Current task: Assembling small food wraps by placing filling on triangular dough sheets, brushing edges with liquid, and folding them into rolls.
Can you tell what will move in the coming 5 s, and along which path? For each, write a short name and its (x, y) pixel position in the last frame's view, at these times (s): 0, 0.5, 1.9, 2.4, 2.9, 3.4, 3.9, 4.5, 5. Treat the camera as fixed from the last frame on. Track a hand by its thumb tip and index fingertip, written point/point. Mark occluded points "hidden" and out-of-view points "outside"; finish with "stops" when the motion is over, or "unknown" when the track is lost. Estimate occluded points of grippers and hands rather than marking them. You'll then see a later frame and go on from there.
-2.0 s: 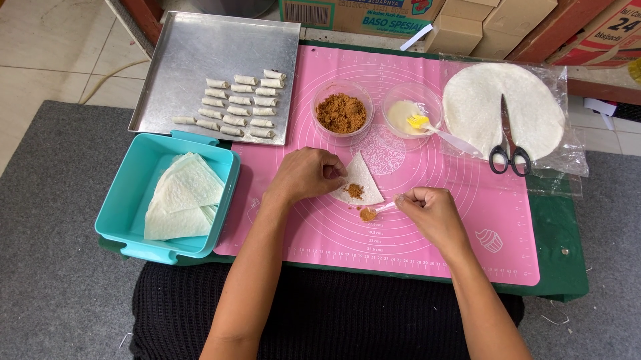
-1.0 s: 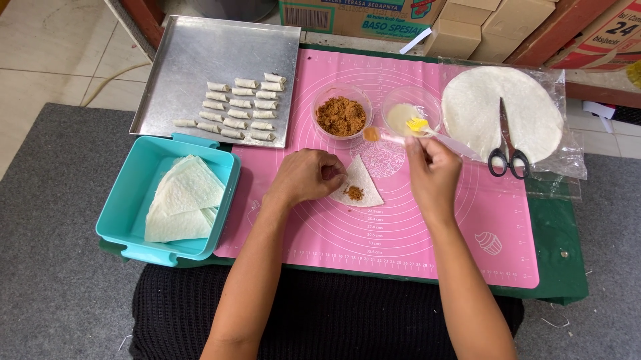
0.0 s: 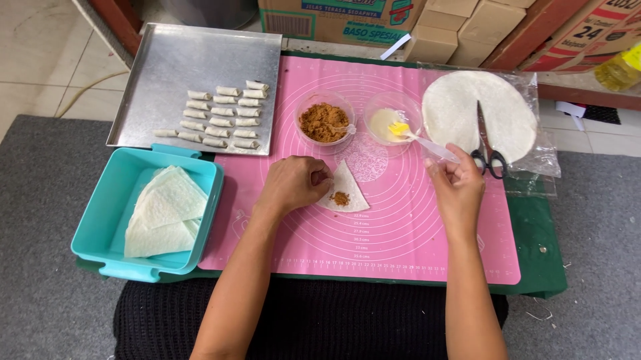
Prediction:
yellow pastry brush with clear handle: (424, 143) (427, 135) (452, 137) (474, 135) (460, 139) (412, 162) (395, 164) stops
left hand: (325, 185)/(323, 182) (378, 143)/(382, 140) (382, 142)/(382, 147) (384, 146)/(386, 150) (361, 164)/(364, 156) (320, 181)/(322, 173) (323, 191)/(327, 182) stops
right hand: (428, 165)/(446, 147) (430, 137)/(435, 124) (460, 135)/(461, 125) (487, 132)/(488, 121) (498, 138)/(493, 132) (438, 160)/(433, 148) (414, 161)/(415, 156) (411, 163)/(414, 162) (410, 164)/(413, 162)

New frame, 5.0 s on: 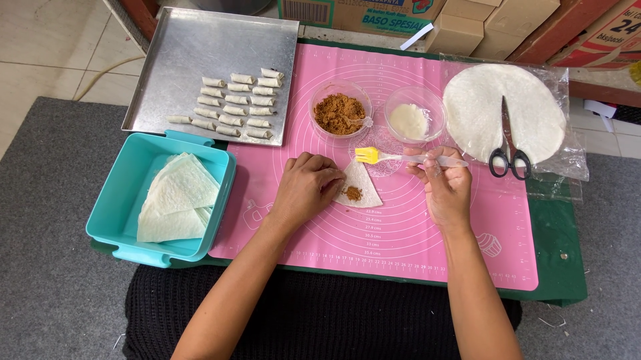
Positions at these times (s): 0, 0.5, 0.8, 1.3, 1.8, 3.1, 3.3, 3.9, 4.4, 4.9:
yellow pastry brush with clear handle: (411, 158) (412, 158) (416, 156) (411, 158) (409, 159) (414, 159) (415, 158) (428, 154) (457, 138) (445, 144)
right hand: (429, 158)/(432, 157) (429, 158)/(432, 157) (434, 155)/(437, 154) (430, 157)/(434, 156) (428, 157)/(429, 156) (433, 156)/(437, 156) (433, 156)/(436, 155) (454, 153)/(459, 150) (471, 136)/(479, 137) (458, 153)/(492, 133)

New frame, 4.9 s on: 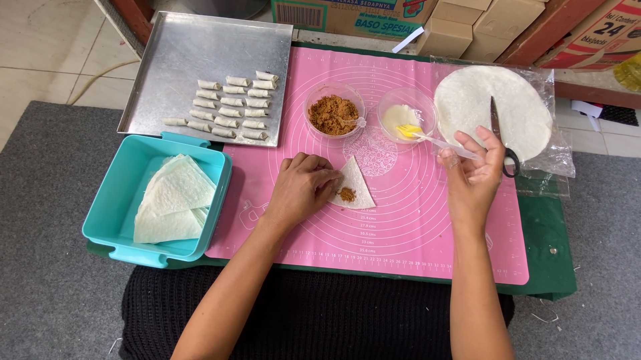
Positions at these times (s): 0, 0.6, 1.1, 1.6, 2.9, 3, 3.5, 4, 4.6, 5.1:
left hand: (333, 184)/(339, 177) (318, 198)/(317, 184) (324, 205)/(322, 189) (326, 198)/(329, 192) (327, 191)/(333, 188) (328, 191)/(333, 189) (326, 196)/(330, 192) (332, 198)/(338, 194) (344, 196)/(348, 175) (338, 197)/(344, 191)
right hand: (449, 151)/(481, 131) (420, 195)/(438, 180) (363, 204)/(363, 201) (348, 210)/(350, 205) (369, 200)/(364, 194) (372, 200)/(366, 193) (372, 204)/(357, 191) (361, 213)/(353, 207) stops

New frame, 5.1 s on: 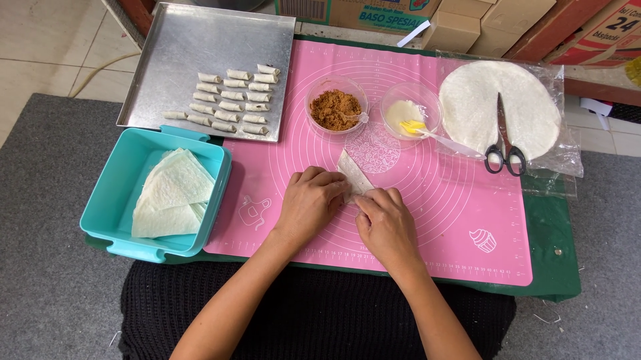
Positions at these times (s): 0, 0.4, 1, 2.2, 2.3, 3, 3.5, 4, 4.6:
right hand: (363, 212)/(355, 201) (373, 203)/(370, 196) (371, 192)/(372, 192) (364, 194)/(358, 190) (365, 187)/(358, 182) (365, 189)/(359, 182) (362, 200)/(360, 200) (364, 202)/(362, 201) (362, 199)/(362, 195)

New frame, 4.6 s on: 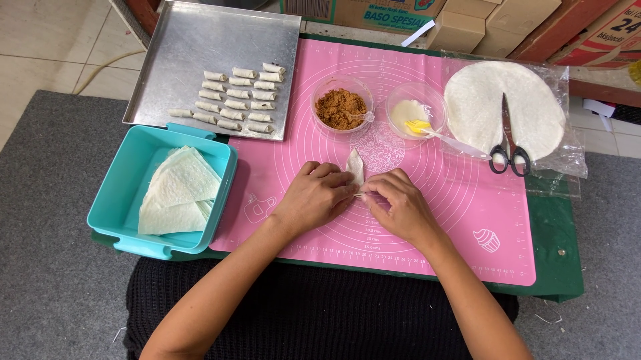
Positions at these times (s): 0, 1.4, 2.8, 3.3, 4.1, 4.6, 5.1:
left hand: (350, 199)/(352, 191) (345, 195)/(348, 189) (345, 188)/(348, 183) stops

